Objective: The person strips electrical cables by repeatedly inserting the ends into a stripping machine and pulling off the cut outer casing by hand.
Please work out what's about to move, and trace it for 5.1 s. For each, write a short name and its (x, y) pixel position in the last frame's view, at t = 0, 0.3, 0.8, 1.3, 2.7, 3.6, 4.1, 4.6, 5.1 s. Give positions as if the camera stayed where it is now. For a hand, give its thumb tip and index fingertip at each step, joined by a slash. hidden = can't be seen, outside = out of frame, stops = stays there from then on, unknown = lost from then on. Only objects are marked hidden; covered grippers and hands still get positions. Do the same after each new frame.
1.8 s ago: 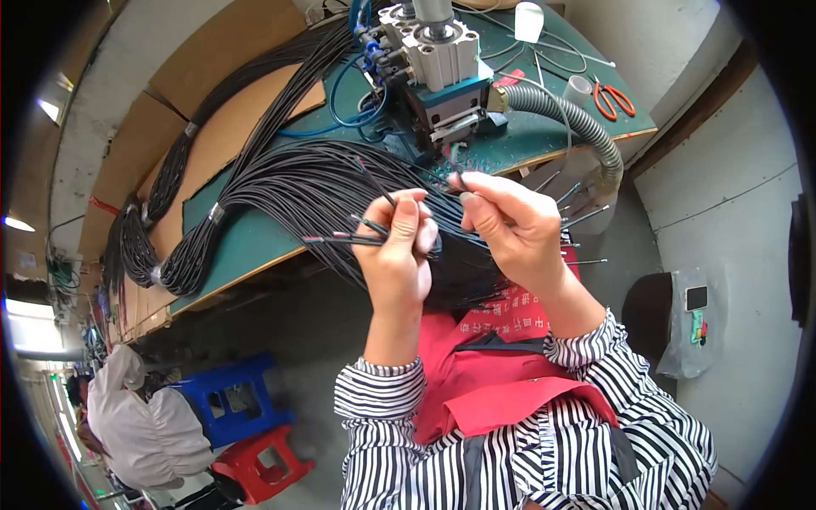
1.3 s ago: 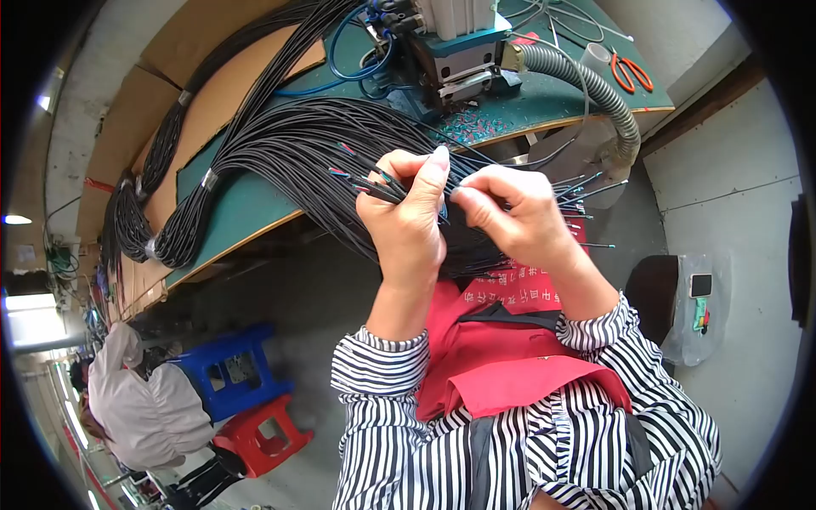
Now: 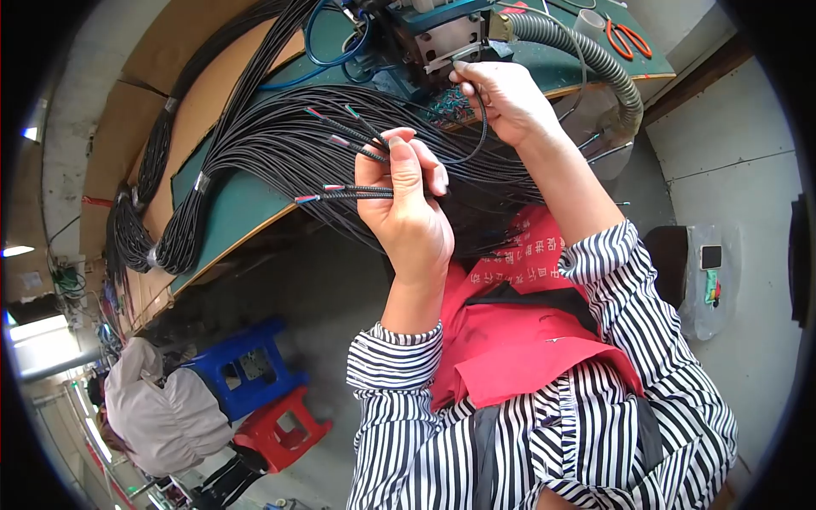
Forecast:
bunch of black cables: (372, 190) (370, 182) (379, 182) (388, 180) (358, 164) (354, 126) (358, 158) (357, 156) (373, 153)
black cable: (483, 117) (453, 124) (451, 157) (455, 154) hidden hidden hidden hidden hidden
black cable: hidden hidden hidden hidden (447, 147) (449, 117) (462, 107) (462, 111) (446, 133)
left hand: (397, 143)/(410, 134) (431, 141)/(417, 125) (440, 149)/(434, 140) (446, 151)/(445, 144) (431, 141)/(440, 138) (401, 96)/(403, 105) (393, 115)/(397, 104) (396, 119)/(400, 115) (435, 127)/(428, 116)
right hand: (459, 64)/(454, 79) (455, 125)/(451, 137) (463, 163)/(457, 164) (461, 165)/(454, 163) (458, 149)/(453, 153) (458, 127)/(460, 144) (453, 62)/(452, 75) (452, 64)/(452, 77) (458, 143)/(453, 148)

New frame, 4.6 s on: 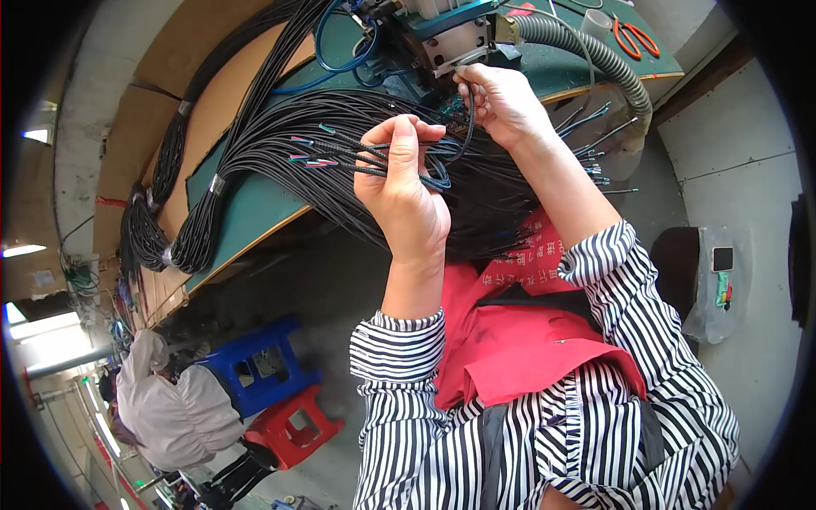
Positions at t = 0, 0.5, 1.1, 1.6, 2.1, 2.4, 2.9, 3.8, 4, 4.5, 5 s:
bunch of black cables: (367, 161) (383, 157) (386, 154) (394, 162) (378, 169) (375, 162) (377, 143) (422, 130) (386, 131) (373, 172) (383, 151)
black cable: (471, 115) (454, 138) (457, 135) hidden hidden hidden hidden hidden hidden hidden hidden
black cable: hidden hidden hidden (430, 125) (459, 143) (463, 152) (482, 133) hidden hidden hidden hidden
black cable: hidden hidden hidden hidden hidden hidden hidden (434, 96) (456, 96) (450, 144) (443, 160)
left hand: (405, 125)/(409, 120) (443, 131)/(436, 121) (445, 135)/(444, 124) (445, 144)/(444, 138) (441, 140)/(441, 135) (441, 147)/(434, 147) (412, 110)/(419, 101) (460, 134)/(455, 122) (411, 128)/(420, 115) (432, 140)/(433, 125) (430, 126)/(427, 126)
right hand: (460, 68)/(460, 81) (465, 147)/(461, 152) (465, 144)/(460, 143) (492, 130)/(502, 108) (474, 149)/(468, 157) (480, 152)/(478, 158) (474, 113)/(479, 133) (458, 105)/(450, 89) (462, 118)/(454, 106) (465, 156)/(459, 161) (452, 161)/(448, 171)

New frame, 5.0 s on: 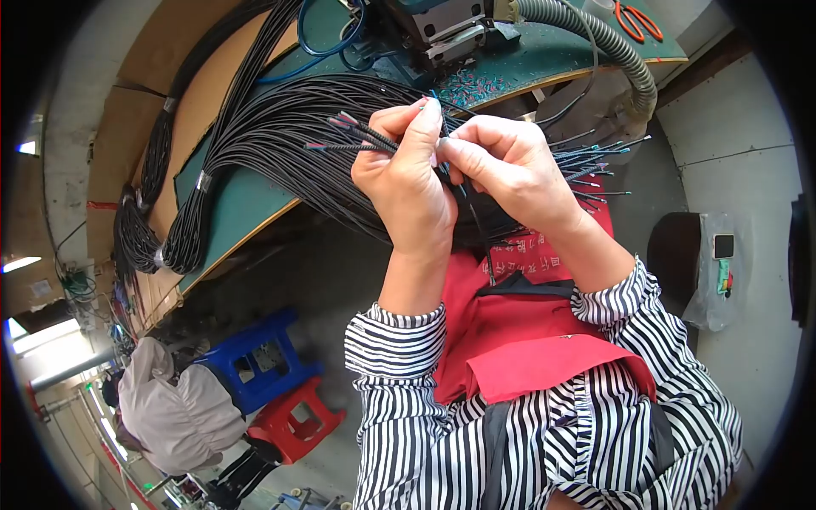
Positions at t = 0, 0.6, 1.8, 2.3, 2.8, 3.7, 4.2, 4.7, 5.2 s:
bunch of black cables: (372, 139) (387, 146) (388, 165) (411, 189) (388, 181) (366, 154) (392, 130) (429, 116) (374, 180)
black cable: (440, 147) (482, 105) (457, 149) hidden hidden hidden hidden hidden hidden
black cable: hidden hidden hidden (493, 128) (482, 130) (448, 158) (479, 100) hidden hidden
left hand: (424, 109)/(421, 110) (371, 95)/(384, 92) (449, 134)/(445, 118) (463, 151)/(441, 122) (451, 147)/(441, 131) (428, 129)/(425, 141) (395, 129)/(404, 95) (439, 124)/(461, 115) (430, 132)/(432, 124)
right hand: (449, 147)/(446, 158) (471, 75)/(464, 88) (473, 154)/(462, 161) (514, 126)/(493, 121) (487, 142)/(485, 134) (466, 172)/(467, 180) (455, 58)/(460, 74) (450, 96)/(445, 81) (459, 142)/(456, 139)

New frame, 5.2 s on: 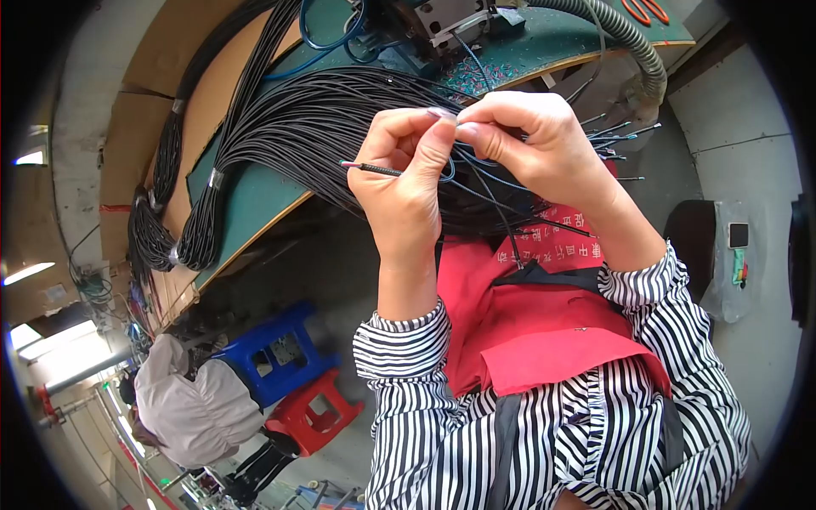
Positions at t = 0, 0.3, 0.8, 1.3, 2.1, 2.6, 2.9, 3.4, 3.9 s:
bunch of black cables: (380, 170) (368, 167) (446, 151) (444, 138) (466, 161) (465, 163) (464, 182) (497, 173) (470, 164)
black cable: (455, 124) (452, 150) (487, 88) (483, 79) (484, 58) (484, 58) (484, 58) hidden hidden
black cable: hidden hidden hidden hidden (471, 130) (461, 127) (454, 136) (496, 112) (493, 82)
left hand: (435, 120)/(437, 111) (435, 134)/(422, 142) (410, 86)/(422, 88) (392, 96)/(405, 71) (443, 135)/(447, 128) (429, 113)/(430, 109) (439, 109)/(439, 119) (497, 127)/(509, 121) (443, 97)/(455, 84)
right hand: (465, 129)/(463, 126) (468, 160)/(475, 163) (465, 60)/(473, 80) (459, 41)/(471, 61) (491, 120)/(495, 120) (478, 146)/(489, 155) (463, 152)/(476, 163) (477, 84)/(493, 107) (461, 38)/(472, 54)

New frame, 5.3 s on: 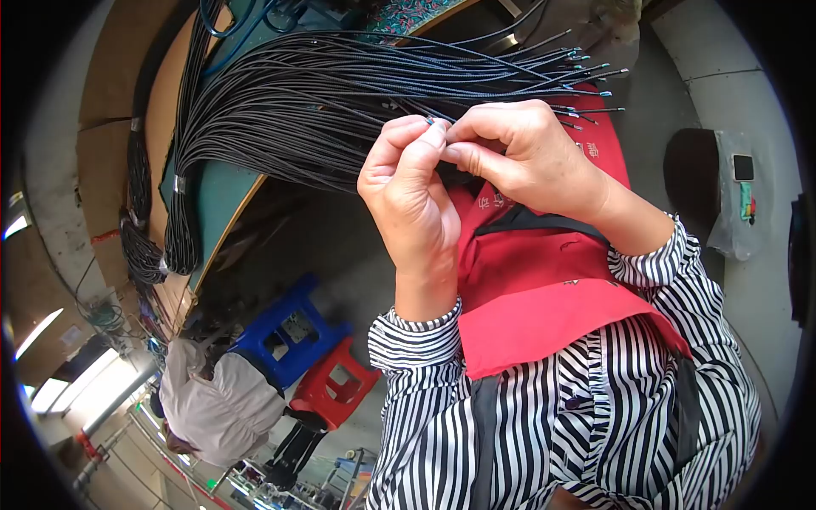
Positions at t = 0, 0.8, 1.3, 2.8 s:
bunch of black cables: (370, 108) (370, 108) (528, 127) (417, 122)
left hand: (436, 133)/(431, 123) (481, 181)/(472, 174) (562, 113)/(567, 89) (427, 140)/(425, 138)
right hand: (453, 152)/(454, 145) (533, 198)/(540, 186) (595, 112)/(583, 100) (452, 158)/(448, 148)

